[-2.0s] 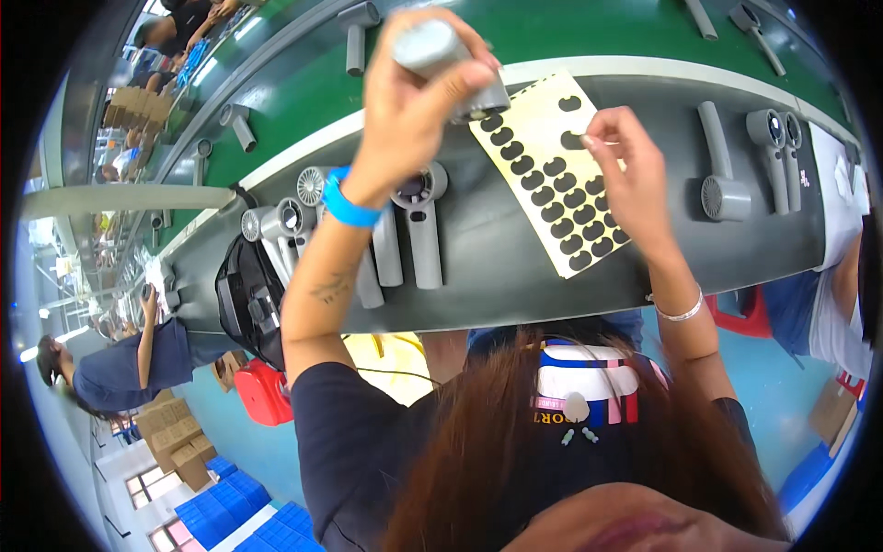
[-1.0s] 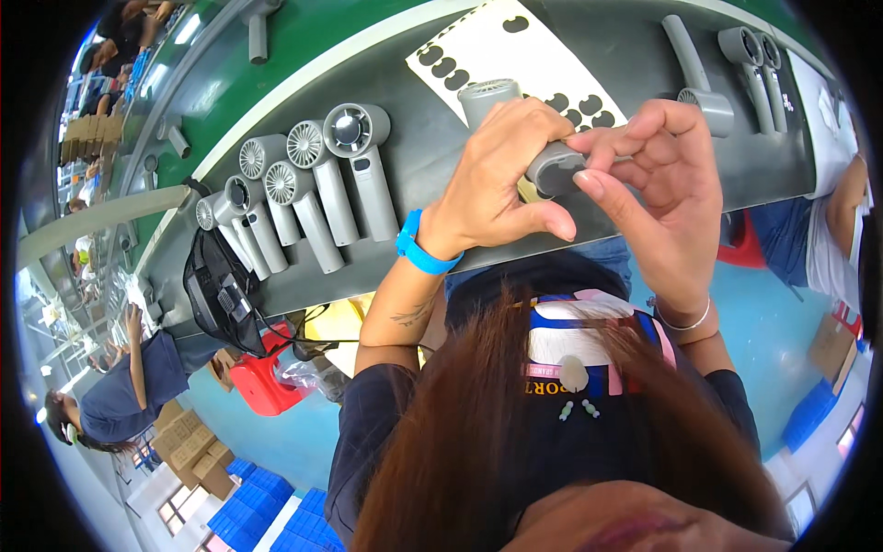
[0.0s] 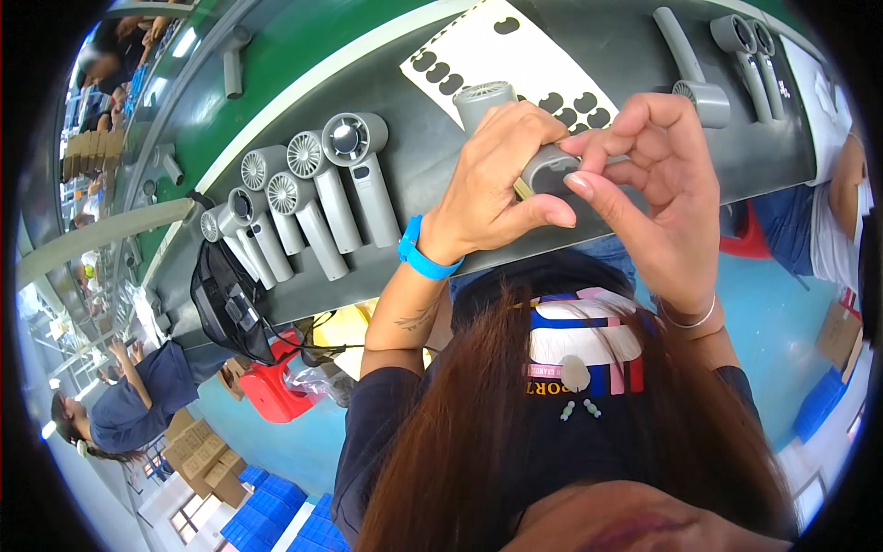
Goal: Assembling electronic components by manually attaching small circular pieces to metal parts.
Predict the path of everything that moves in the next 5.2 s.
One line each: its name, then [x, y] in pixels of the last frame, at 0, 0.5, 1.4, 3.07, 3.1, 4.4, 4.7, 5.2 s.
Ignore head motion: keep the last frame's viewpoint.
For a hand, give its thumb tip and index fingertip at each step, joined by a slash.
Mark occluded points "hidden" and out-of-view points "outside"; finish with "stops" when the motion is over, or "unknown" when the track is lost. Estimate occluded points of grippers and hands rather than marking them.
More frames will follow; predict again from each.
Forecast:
gray handheld fan: [512, 132] [515, 133] [411, 142] hidden hidden [221, 60] stops
gray handheld fan: hidden hidden outside outside outside [542, 43] [545, 36] [553, 28]
black oval sticker: [549, 179] [552, 181] [448, 223] hidden hidden hidden hidden hidden
black oval sticker: hidden hidden hidden [545, 38] [550, 38] [571, 97] stops
left hand: [584, 236]/[559, 143] [588, 225]/[561, 150] [475, 222]/[463, 188] outside outside [594, 173]/[590, 46] [593, 167]/[590, 45] [586, 147]/[587, 42]
right hand: [579, 179]/[611, 123] [586, 181]/[614, 120] [554, 137]/[567, 95] [557, 49]/[563, 47] [565, 47]/[571, 46] [594, 109]/[626, 65] [592, 111]/[626, 70] [588, 114]/[623, 72]

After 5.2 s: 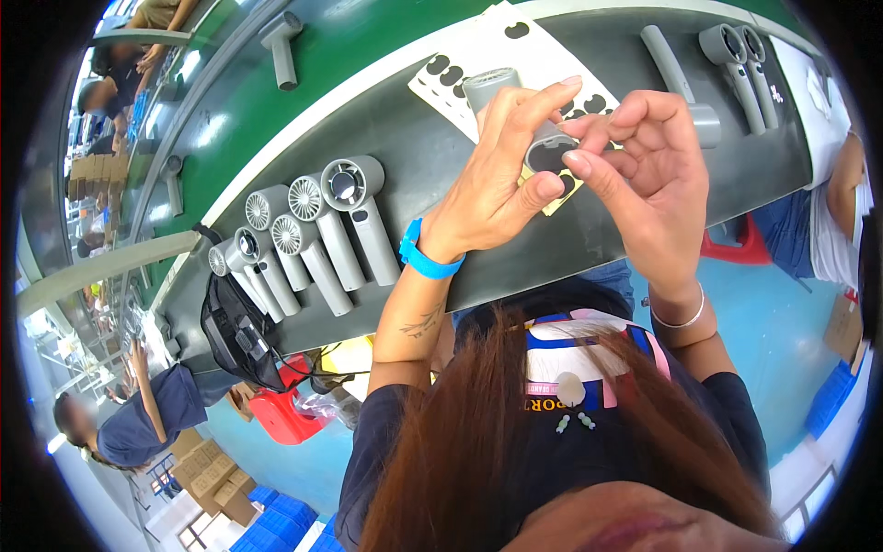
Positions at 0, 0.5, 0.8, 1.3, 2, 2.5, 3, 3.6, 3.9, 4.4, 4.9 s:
gray handheld fan: [516, 119] [521, 125] [524, 124] [383, 103] [287, 34] stops
gray handheld fan: hidden hidden hidden [354, 3] [354, 3] [354, 3] [354, 3] [445, 30] [467, 62] [460, 49] [455, 39]
yellow sheet of black stickers: [519, 87] [519, 87] [519, 87] [519, 87] [520, 98] [521, 117] [518, 111] stops
black oval sticker: [550, 157] [551, 161] [555, 163] [426, 191] [203, 125] stops
black oval sticker: hidden hidden hidden [530, 108] [530, 108] [518, 112] [507, 86] [535, 119] [562, 80] [515, 100] [515, 97]
left hand: [568, 201]/[572, 83] [569, 177]/[577, 91] [575, 177]/[586, 97] [471, 189]/[479, 160] [465, 88]/[470, 26] [499, 150]/[501, 75] [340, 40]/[385, 4] [464, 76]/[434, 38] [525, 103]/[496, 59] [569, 202]/[529, 43] [571, 180]/[536, 44]
right hand: [573, 162]/[607, 116] [579, 163]/[609, 115] [589, 158]/[624, 107] [570, 121]/[578, 81] [548, 112]/[546, 94] [529, 108]/[529, 105] [519, 90]/[522, 76] [537, 116]/[539, 114] [579, 77]/[581, 71] [547, 105]/[556, 40] [544, 97]/[557, 42]

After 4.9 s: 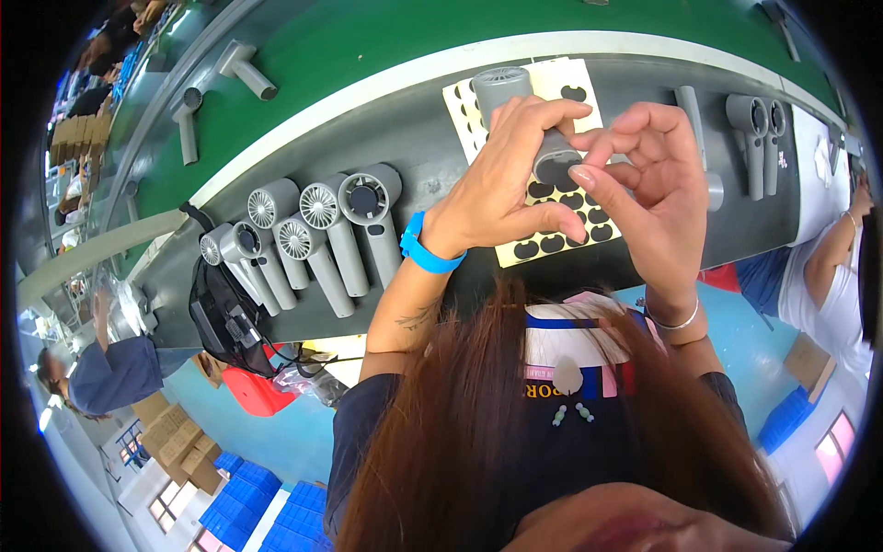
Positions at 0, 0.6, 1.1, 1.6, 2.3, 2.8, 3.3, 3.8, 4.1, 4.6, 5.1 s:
gray handheld fan: [526, 124] [531, 124] [477, 117] [327, 2] [207, 107] stops
gray handheld fan: outside outside outside outside outside [369, 80] [519, 148] [528, 164] [532, 160] [537, 158] [547, 155]
black oval sticker: [555, 171] [559, 169] [503, 190] hidden hidden hidden [238, 108] stops
black oval sticker: hidden hidden hidden [492, 76] [492, 76] [494, 74] [590, 153] [564, 208] [566, 200] [566, 198] [571, 194]
left hand: [586, 256]/[586, 111] [564, 180]/[586, 114] [542, 220]/[545, 198] [396, 6]/outside outside [450, 94]/[395, 15] [557, 182]/[545, 131] [577, 251]/[584, 147] [578, 247]/[587, 141] [577, 236]/[586, 143] [584, 231]/[589, 146]
right hand: [581, 174]/[610, 121] [585, 172]/[612, 120] [583, 136]/[602, 105] [571, 123]/[571, 104] [502, 93]/[509, 77] [503, 73]/[509, 71] [615, 143]/[630, 117] [585, 204]/[626, 155] [587, 199]/[630, 154] stops

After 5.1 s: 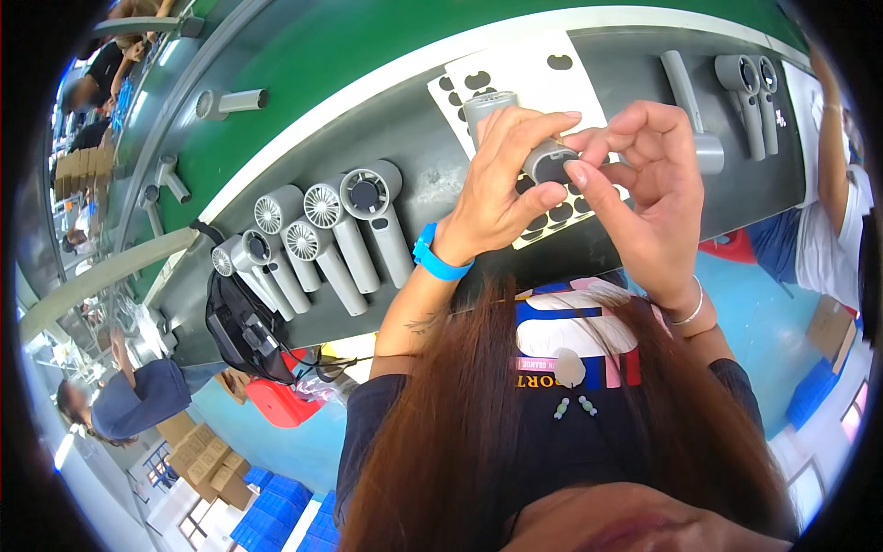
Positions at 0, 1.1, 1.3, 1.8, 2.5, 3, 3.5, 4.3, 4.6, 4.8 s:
gray handheld fan: [516, 131] [341, 35] outside [252, 88] stops
gray handheld fan: hidden hidden outside outside [536, 50] [537, 150] [536, 141] [552, 130] [560, 120] [564, 115]
yellow sheet of black stickers: [528, 124] [528, 124] [535, 133] [547, 129] stops
black oval sticker: [552, 168] hidden hidden hidden [276, 112] stops
black oval sticker: hidden [479, 82] [479, 82] [490, 79] [629, 24] [577, 176] [571, 170] [581, 161] [586, 155] [589, 152]
left hand: [572, 205]/[571, 120] [434, 33]/[415, 33] [425, 9]/[421, 12] outside [566, 79]/[516, 36] [585, 232]/[571, 133] [592, 219]/[575, 124] [600, 204]/[584, 126] [605, 198]/[587, 125] [610, 196]/[592, 126]
right hand: [578, 168]/[608, 122] [533, 88]/[529, 75] [492, 82]/[494, 71] [499, 84]/[503, 75] [635, 36]/[637, 24] [600, 172]/[634, 124] [592, 167]/[625, 123] [600, 164]/[628, 121] [603, 159]/[630, 117] [607, 156]/[633, 114]

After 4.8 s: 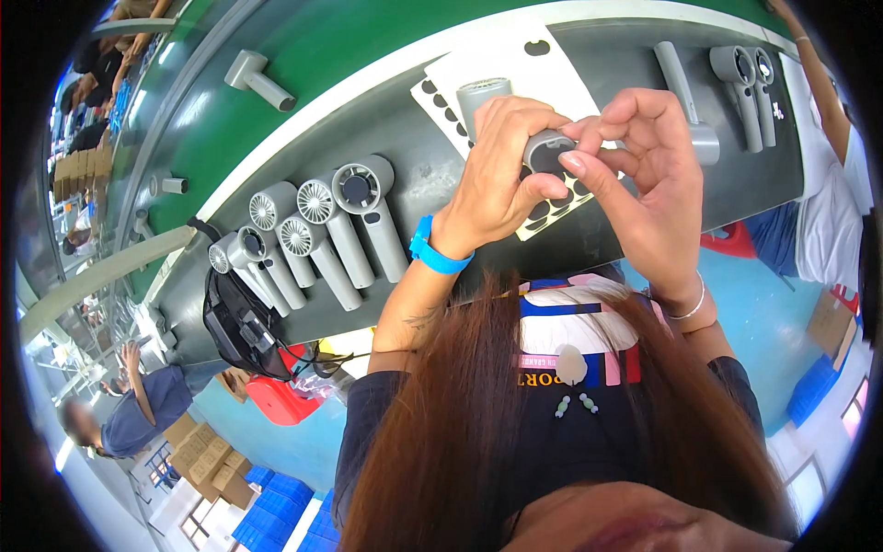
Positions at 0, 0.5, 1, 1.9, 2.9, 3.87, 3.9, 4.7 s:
gray handheld fan: [512, 121] [514, 124] [514, 123] [407, 69] [227, 113] stops
gray handheld fan: hidden hidden hidden hidden outside [529, 70] [528, 79] [514, 102]
black oval sticker: [548, 157] [553, 158] [553, 157] [430, 111] hidden [252, 140] stops
black oval sticker: [537, 48] [537, 48] [537, 48] [537, 48] hidden [607, 68] [607, 76] [551, 135]
left hand: [575, 201]/[562, 125] [576, 177]/[564, 133] [578, 177]/[565, 134] [470, 100]/[455, 90] [543, 59]/[540, 44] [565, 84]/[518, 48] [564, 96]/[521, 63] [584, 204]/[538, 62]
right hand: [574, 158]/[602, 112] [582, 156]/[611, 107] [579, 157]/[621, 102] [580, 68]/[580, 48] [595, 48]/[598, 42] [621, 76]/[625, 68] [622, 84]/[625, 76] [574, 130]/[600, 76]

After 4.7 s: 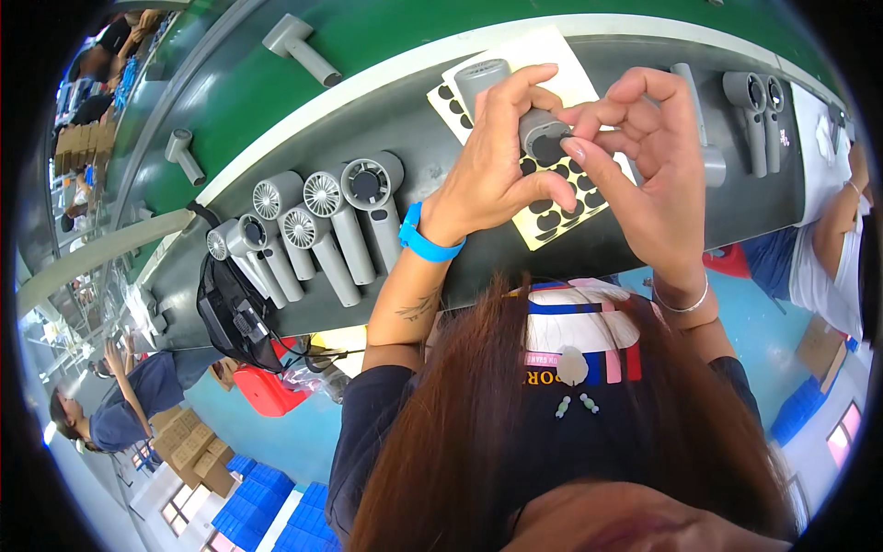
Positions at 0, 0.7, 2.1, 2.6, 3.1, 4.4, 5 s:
gray handheld fan: [512, 109] [510, 107] [491, 108] outside outside stops
gray handheld fan: hidden hidden hidden outside outside [523, 130] [527, 131]
yellow sheet of black stickers: [538, 131] [538, 131] [538, 131] [552, 124] [550, 132] [557, 114] [557, 114]
black oval sticker: [549, 148] [545, 145] [494, 147] hidden hidden [385, 24] [385, 24]
black oval sticker: hidden hidden hidden [502, 86] [503, 96] [574, 155] [575, 159]
left hand: [579, 223]/[542, 68] [583, 213]/[546, 70] [532, 138]/[543, 115] outside outside [561, 198]/[563, 119] [585, 199]/[575, 116]
right hand: [575, 144]/[608, 88] [570, 146]/[603, 93] [607, 117]/[606, 57] [533, 96]/[537, 74] [513, 97]/[516, 86] [595, 152]/[634, 97] [595, 157]/[634, 109]

